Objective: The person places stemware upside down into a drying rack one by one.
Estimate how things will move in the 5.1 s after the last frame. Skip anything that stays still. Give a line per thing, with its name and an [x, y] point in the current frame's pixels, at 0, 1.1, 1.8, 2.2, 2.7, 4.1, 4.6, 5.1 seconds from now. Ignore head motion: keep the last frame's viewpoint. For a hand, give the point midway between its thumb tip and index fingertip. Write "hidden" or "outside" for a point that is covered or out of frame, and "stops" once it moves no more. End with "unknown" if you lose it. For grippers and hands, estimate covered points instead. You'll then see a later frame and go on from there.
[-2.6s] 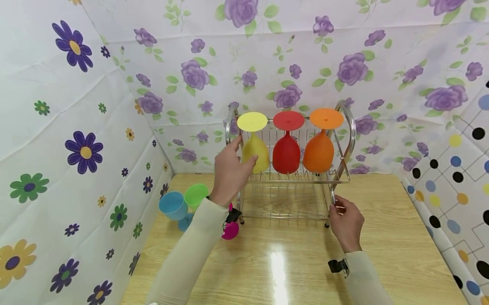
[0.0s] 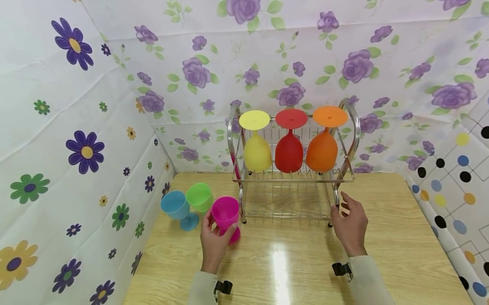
pink plastic goblet: [227, 217] [250, 222] [272, 230] [276, 231] [279, 219] [284, 218] [285, 213] [290, 212]
left hand: [223, 213] [253, 220] [275, 229] [277, 230] [263, 223] [277, 217] [280, 213] [285, 212]
right hand: [332, 198] [299, 215] [279, 230] [283, 229] [296, 221] [304, 221] [325, 207] [330, 201]

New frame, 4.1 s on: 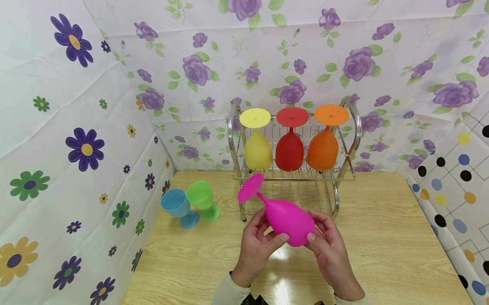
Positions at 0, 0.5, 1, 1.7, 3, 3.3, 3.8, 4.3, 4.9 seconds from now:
pink plastic goblet: [284, 217] [286, 212] [290, 211] [295, 208] [310, 191] stops
left hand: [277, 215] [281, 211] [285, 211] [289, 208] [297, 199] [298, 193] [299, 186] [310, 182] [307, 181]
right hand: [304, 219] [325, 206] [330, 200] stops

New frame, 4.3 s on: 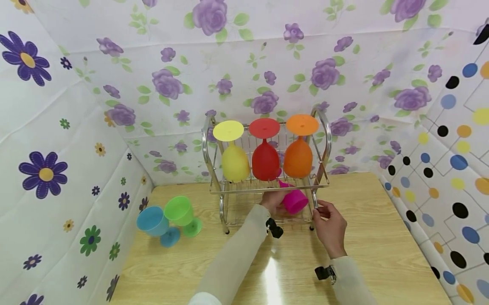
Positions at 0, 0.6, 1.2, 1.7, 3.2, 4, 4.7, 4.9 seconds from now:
left hand: [289, 188] [287, 188] [287, 193] [288, 195] [246, 205] [162, 230] [145, 231] [148, 229]

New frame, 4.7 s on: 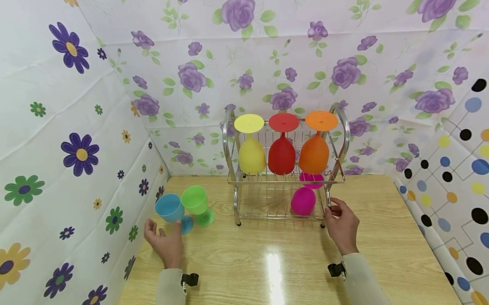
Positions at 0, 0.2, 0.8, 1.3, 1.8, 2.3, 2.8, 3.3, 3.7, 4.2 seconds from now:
blue plastic goblet: [173, 213] [173, 213] [172, 214] [167, 217] [198, 216] [236, 218] [258, 232] [271, 239] [273, 232] [279, 218]
left hand: [163, 217] [165, 216] [168, 213] [165, 216] [194, 214] [233, 217] [261, 231] [274, 240] [272, 236] [261, 232]
right hand: [323, 201] [323, 201] [323, 201] [322, 203] [322, 207] [313, 215] [288, 230] [278, 239] [283, 234] [292, 223]

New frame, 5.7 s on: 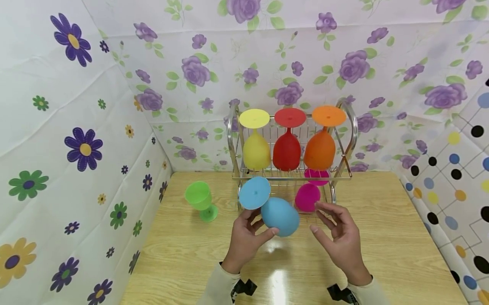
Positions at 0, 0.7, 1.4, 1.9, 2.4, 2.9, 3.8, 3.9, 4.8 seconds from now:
blue plastic goblet: [274, 212] [279, 214] [281, 205] [284, 196] stops
left hand: [267, 211] [273, 213] [275, 203] [279, 194] [279, 194] [276, 193] [229, 199] [223, 200] [195, 197]
right hand: [313, 213] [325, 201] [329, 198] stops

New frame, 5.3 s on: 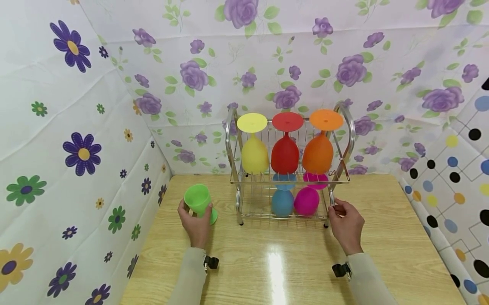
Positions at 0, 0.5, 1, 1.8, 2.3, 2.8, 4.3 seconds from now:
green plastic goblet: [199, 204] [207, 209] [230, 219] [270, 238] [277, 242] [282, 226] [263, 219]
left hand: [198, 199] [205, 204] [230, 214] [274, 237] [282, 243] [271, 236] [257, 218]
right hand: [327, 201] [329, 202] [321, 213] [288, 235] [284, 242] [296, 229] [309, 219]

